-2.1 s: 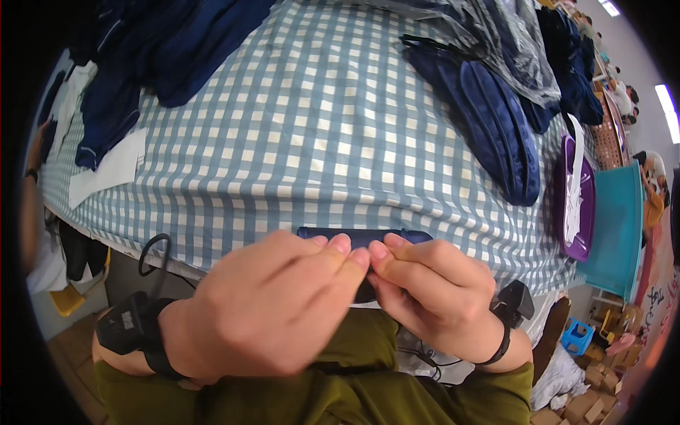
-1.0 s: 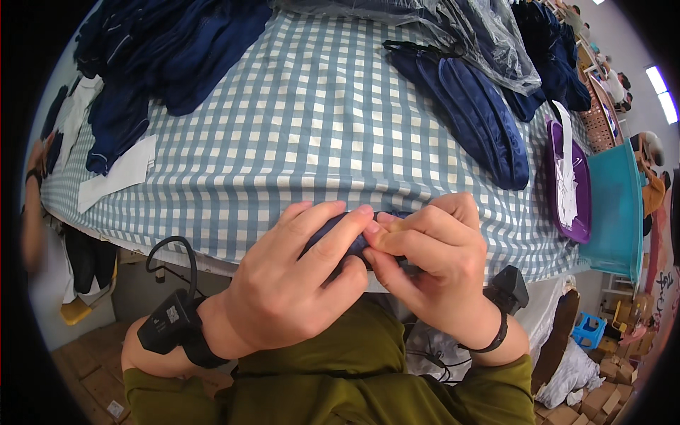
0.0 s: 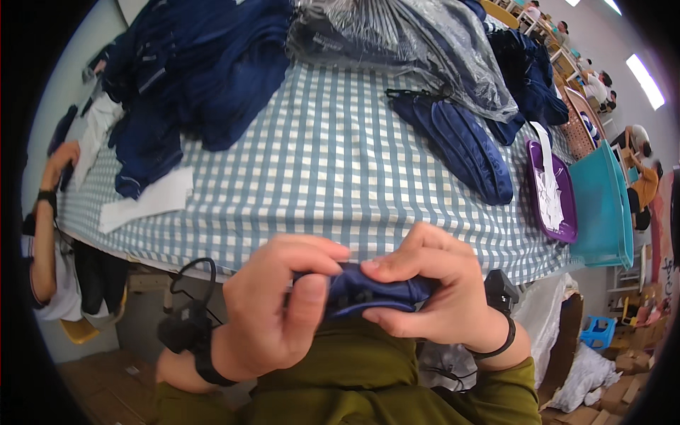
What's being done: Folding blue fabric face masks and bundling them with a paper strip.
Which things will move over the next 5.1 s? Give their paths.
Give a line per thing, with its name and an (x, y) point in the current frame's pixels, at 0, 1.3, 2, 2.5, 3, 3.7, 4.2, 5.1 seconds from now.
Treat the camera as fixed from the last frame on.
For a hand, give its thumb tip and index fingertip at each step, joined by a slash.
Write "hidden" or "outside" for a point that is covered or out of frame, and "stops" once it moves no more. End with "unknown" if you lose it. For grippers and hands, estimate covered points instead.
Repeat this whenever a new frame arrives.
navy blue fabric mask: (363, 290) (288, 375) (413, 351) (417, 276) (376, 243) (384, 246) (379, 256) (332, 293)
left hand: (359, 306)/(328, 258) (290, 382)/(268, 361) (365, 370)/(329, 268) (339, 331)/(346, 322) (246, 287)/(234, 283) (214, 304)/(200, 316) (179, 290)/(176, 292) (113, 211)/(101, 211)
right hand: (368, 313)/(363, 271) (288, 398)/(270, 340) (426, 373)/(409, 318) (447, 301)/(413, 240) (406, 261)/(375, 205) (415, 262)/(395, 218) (404, 273)/(387, 224) (342, 314)/(333, 258)

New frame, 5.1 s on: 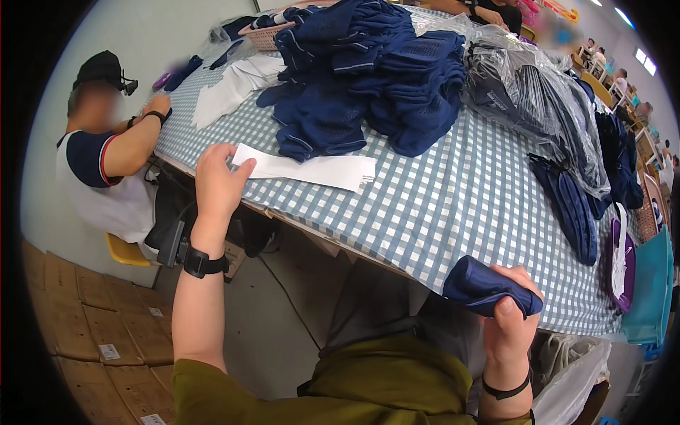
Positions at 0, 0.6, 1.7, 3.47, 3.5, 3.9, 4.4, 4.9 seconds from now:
navy blue fabric mask: (489, 289) (482, 285) (492, 316) (479, 335) (478, 335) (481, 338) (458, 323) (434, 331)
white printed paper strip: (301, 169) (277, 167) (426, 264) (464, 304) (464, 303) (465, 307) (412, 370) (396, 388)
left hand: (253, 160)/(236, 154) (206, 164)/(209, 160) (442, 263)/(435, 269) (450, 330)/(455, 321) (450, 330)/(453, 321) (434, 334)/(434, 324) (416, 336)/(425, 333) (422, 347)/(421, 334)
right hand: (503, 301)/(489, 265) (501, 292)/(473, 264) (500, 331)/(487, 287) (472, 349)/(477, 303) (471, 350)/(476, 303) (469, 352)/(479, 306) (453, 335)/(450, 301) (426, 337)/(425, 307)

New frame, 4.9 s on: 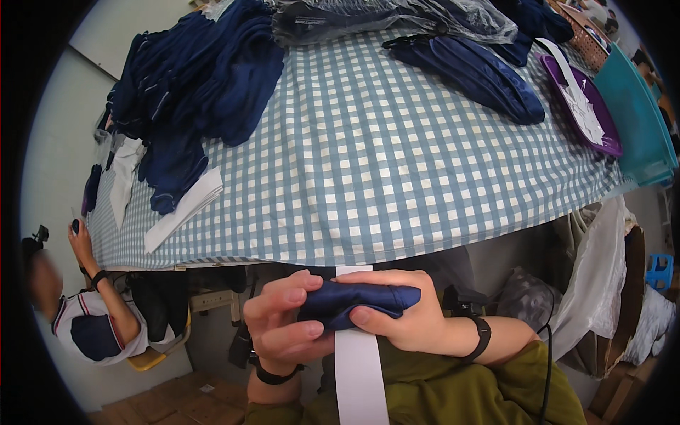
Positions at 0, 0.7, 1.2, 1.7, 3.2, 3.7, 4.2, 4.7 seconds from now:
navy blue fabric mask: (356, 304) (383, 300) (376, 315) (380, 324) (381, 339) (372, 335) (369, 321) (380, 322)
white printed paper strip: (360, 374) (352, 280) (339, 273) (340, 289) (361, 289) (368, 294) (358, 293) (357, 315)
left hand: (356, 325)/(323, 323) (360, 320)/(328, 301) (361, 324)/(333, 318) (367, 337)/(326, 307) (363, 327)/(343, 312) (365, 328)/(362, 300) (363, 323)/(354, 304) (365, 331)/(341, 311)
right hand: (351, 314)/(339, 279) (345, 313)/(336, 283) (348, 344)/(340, 289) (349, 351)/(353, 269) (373, 338)/(378, 322) (372, 341)/(371, 326) (368, 336)/(368, 280) (367, 343)/(355, 300)

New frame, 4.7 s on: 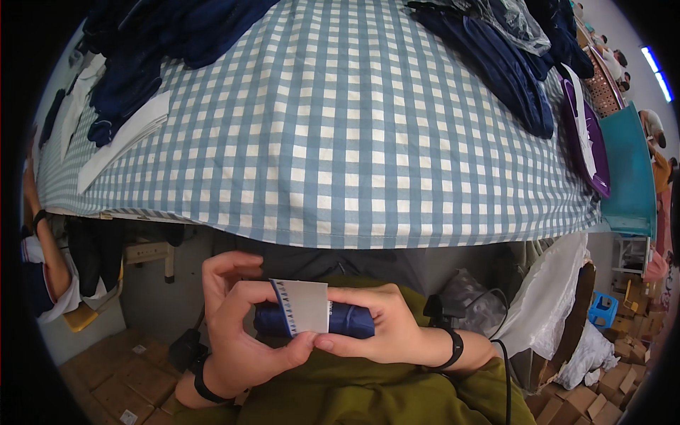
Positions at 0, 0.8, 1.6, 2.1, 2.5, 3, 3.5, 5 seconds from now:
navy blue fabric mask: (331, 320) (304, 318) (317, 319) (298, 318) (302, 323) (308, 322) (313, 318) (337, 308)
white printed paper strip: (304, 307) (298, 314) (302, 320) (301, 321) (309, 322) (313, 319) (318, 319) (339, 310)
left hand: (312, 328)/(286, 301) (300, 321)/(285, 289) (297, 321)/(285, 317) (302, 321)/(284, 291) (308, 334)/(284, 303) (310, 331)/(284, 312) (316, 319)/(283, 302) (339, 310)/(303, 290)
right hand: (314, 343)/(303, 289) (305, 344)/(297, 303) (307, 343)/(295, 303) (305, 337)/(296, 300) (308, 350)/(293, 295) (313, 344)/(290, 302) (320, 335)/(297, 298) (332, 330)/(316, 281)

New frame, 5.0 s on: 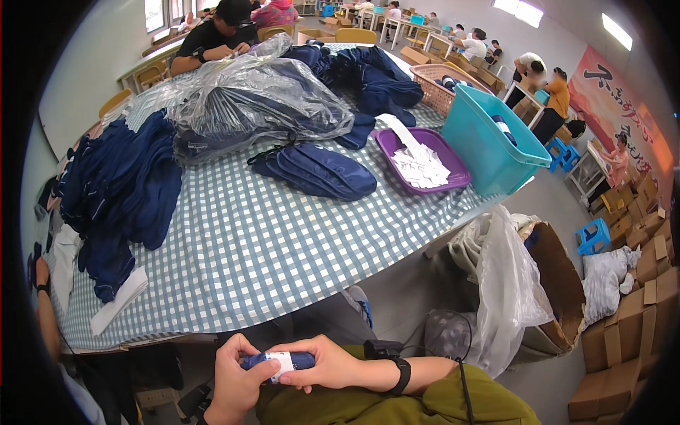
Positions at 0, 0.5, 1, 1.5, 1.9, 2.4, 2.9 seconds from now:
navy blue fabric mask: (278, 363) (288, 356) (274, 355) (261, 361) (264, 358) (261, 363) (263, 368)
white printed paper strip: (280, 364) (283, 355) (272, 358) (261, 364) (271, 361) (268, 368) (268, 373)
left hand: (275, 361)/(254, 358) (282, 369)/(279, 364) (279, 378)/(274, 374) (267, 383)/(267, 381) (272, 376)/(269, 368) (274, 381)/(268, 377) (268, 386)/(268, 387)
right hand: (280, 377)/(263, 354) (288, 369)/(273, 341) (282, 372)/(266, 341) (273, 376)/(255, 342) (276, 374)/(257, 341) (273, 377)/(253, 348) (279, 382)/(257, 353)

